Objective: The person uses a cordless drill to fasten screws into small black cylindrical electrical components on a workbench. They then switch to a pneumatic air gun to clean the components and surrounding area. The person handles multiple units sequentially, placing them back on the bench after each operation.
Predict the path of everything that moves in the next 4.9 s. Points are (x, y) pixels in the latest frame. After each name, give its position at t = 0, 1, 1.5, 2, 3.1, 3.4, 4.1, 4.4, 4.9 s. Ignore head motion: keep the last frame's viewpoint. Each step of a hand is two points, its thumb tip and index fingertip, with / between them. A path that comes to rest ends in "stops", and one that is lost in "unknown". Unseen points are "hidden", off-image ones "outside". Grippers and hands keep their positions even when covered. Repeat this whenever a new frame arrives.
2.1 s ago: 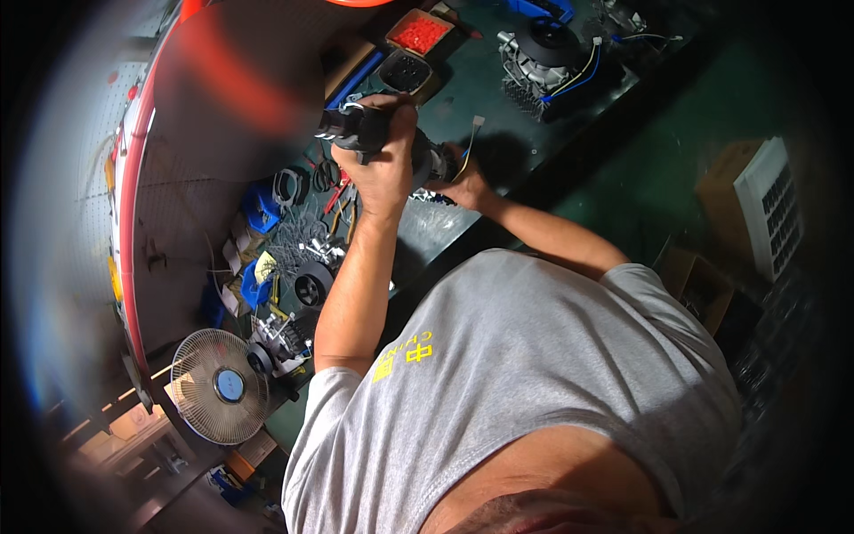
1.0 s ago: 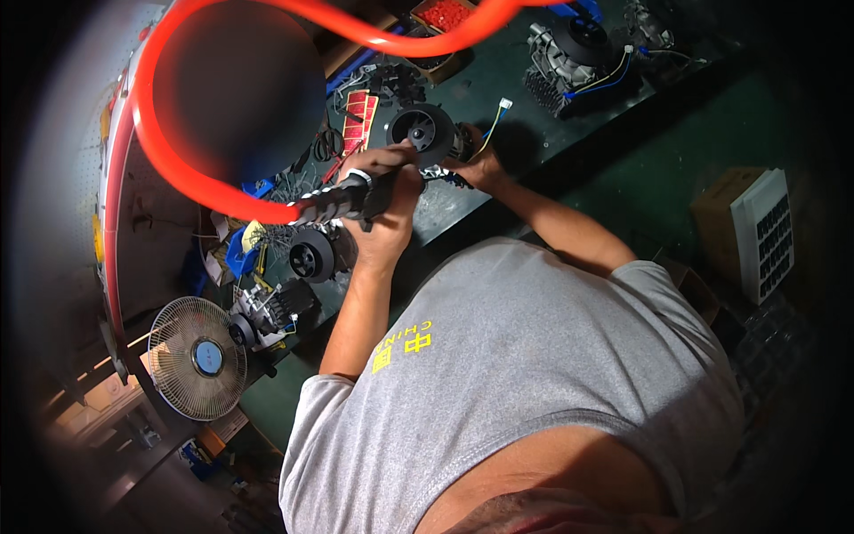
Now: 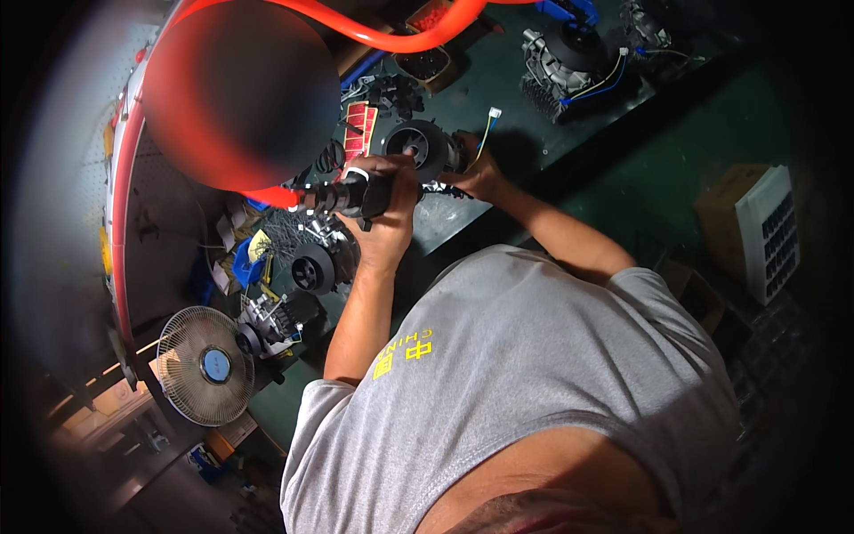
black pneumatic screwdriver with orange hose: (367, 194) (300, 122) (314, 124) (326, 110) (325, 86) (317, 71) outside (469, 3) outside
blower motor assembly with black impeller: (422, 152) (430, 134) (429, 133) (431, 129) (427, 148) (432, 149) (418, 140) stops
left hand: (408, 169)/(391, 167) (302, 101)/(284, 96) (325, 102)/(308, 101) (345, 85)/(334, 85) (357, 64)/(356, 67) (341, 42)/(342, 39) outside outside outside
right hand: (437, 181)/(451, 137) (437, 182)/(454, 136) (439, 185)/(456, 138) (439, 185)/(455, 136) (441, 184)/(456, 137) (469, 188)/(471, 138) (572, 88)/(585, 64) (566, 86)/(570, 70) (566, 88)/(570, 72)

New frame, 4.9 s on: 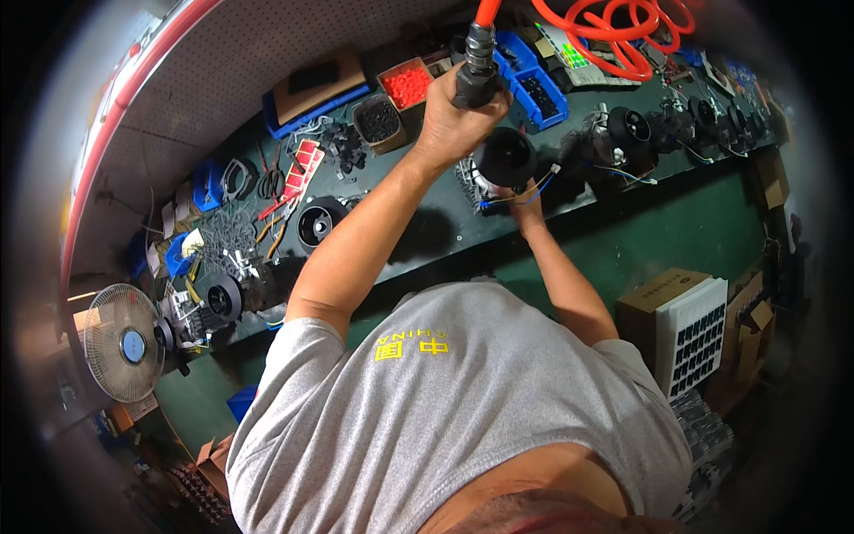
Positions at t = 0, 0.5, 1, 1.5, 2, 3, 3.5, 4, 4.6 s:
black pneumatic screwdriver with orange hose: (475, 83) (483, 82) (450, 80) (516, 87) (538, 136) (544, 134) (543, 135) (554, 134) (508, 74)
left hand: (511, 99)/(504, 91) (513, 98)/(510, 90) (484, 89)/(486, 85) (548, 84)/(546, 70) (568, 145)/(571, 138) (571, 148)/(574, 136) (570, 146)/(568, 137) (574, 137)/(567, 123) (529, 68)/(523, 59)
right hand: (493, 186)/(506, 168) (491, 187)/(508, 167) (483, 188)/(509, 162) (479, 189)/(506, 166) stops

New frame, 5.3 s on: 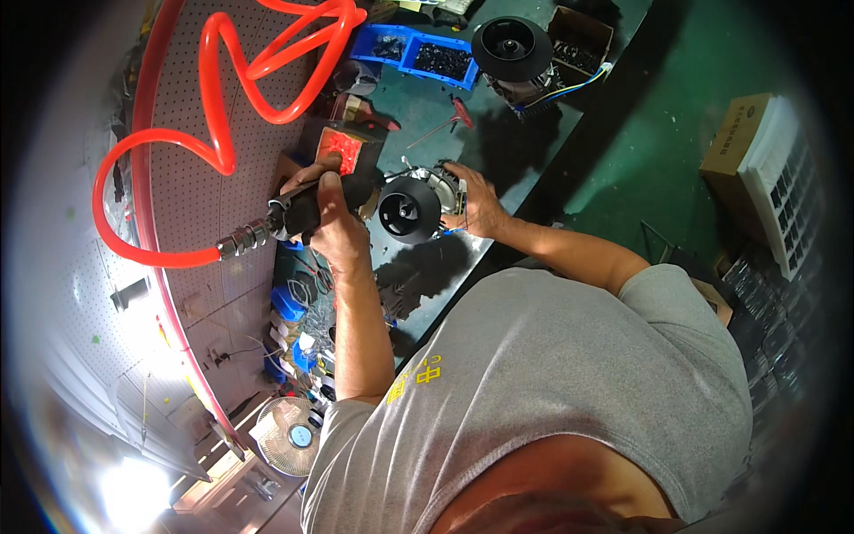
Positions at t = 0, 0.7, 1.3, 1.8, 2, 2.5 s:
black pneumatic screwdriver with orange hose: (315, 204) (317, 190) (285, 215) (328, 297) (332, 293) (347, 271)
blower motor assembly with black impeller: (419, 207) (418, 202) (431, 187) (432, 186) stops
left hand: (330, 174)/(326, 169) (336, 159)/(332, 160) (299, 188)/(299, 181) (338, 272)/(335, 267) (342, 268)/(338, 266) (381, 258)/(371, 254)

